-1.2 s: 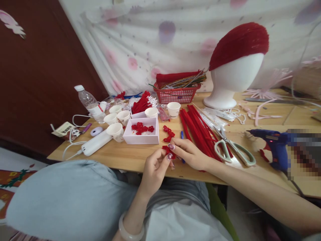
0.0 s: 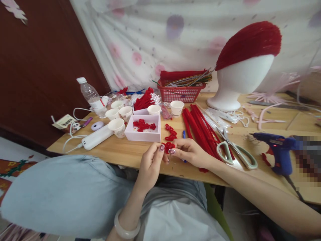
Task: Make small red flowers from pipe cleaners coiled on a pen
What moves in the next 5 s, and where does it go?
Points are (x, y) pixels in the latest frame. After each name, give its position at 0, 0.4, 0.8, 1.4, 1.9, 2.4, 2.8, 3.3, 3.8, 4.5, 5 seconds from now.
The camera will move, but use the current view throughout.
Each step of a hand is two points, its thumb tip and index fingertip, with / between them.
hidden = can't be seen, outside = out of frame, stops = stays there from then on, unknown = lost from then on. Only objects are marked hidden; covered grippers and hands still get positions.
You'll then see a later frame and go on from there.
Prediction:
small red pipe cleaner flower: (169, 147) (167, 146) (171, 148) (179, 145) (181, 142) (173, 146) (173, 147) (173, 151) (173, 151) (174, 150) (173, 155)
left hand: (164, 146)/(168, 154) (164, 146)/(165, 152) (168, 147)/(171, 153) (170, 145)/(170, 149) (172, 148)/(171, 153) (162, 141)/(172, 144) (165, 143)/(171, 144) (175, 148)/(171, 152) (175, 148)/(175, 147) (173, 148)/(174, 146) (173, 152)/(172, 151)
right hand: (170, 153)/(175, 158) (179, 131)/(180, 146) (171, 143)/(176, 153) (176, 139)/(179, 148) (178, 136)/(181, 145) (175, 139)/(180, 149) (174, 138)/(175, 144) (169, 142)/(174, 148) (171, 144)/(174, 149) (173, 143)/(175, 148) (171, 149)/(173, 154)

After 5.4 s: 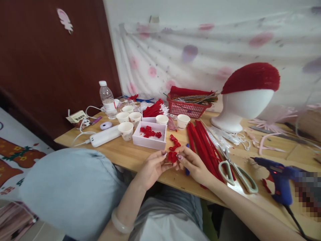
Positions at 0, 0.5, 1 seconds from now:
left hand: (171, 155)/(172, 155) (172, 154)/(167, 150) (177, 161)/(172, 152)
right hand: (178, 156)/(175, 156) (176, 158)/(174, 154) (180, 157)/(177, 163)

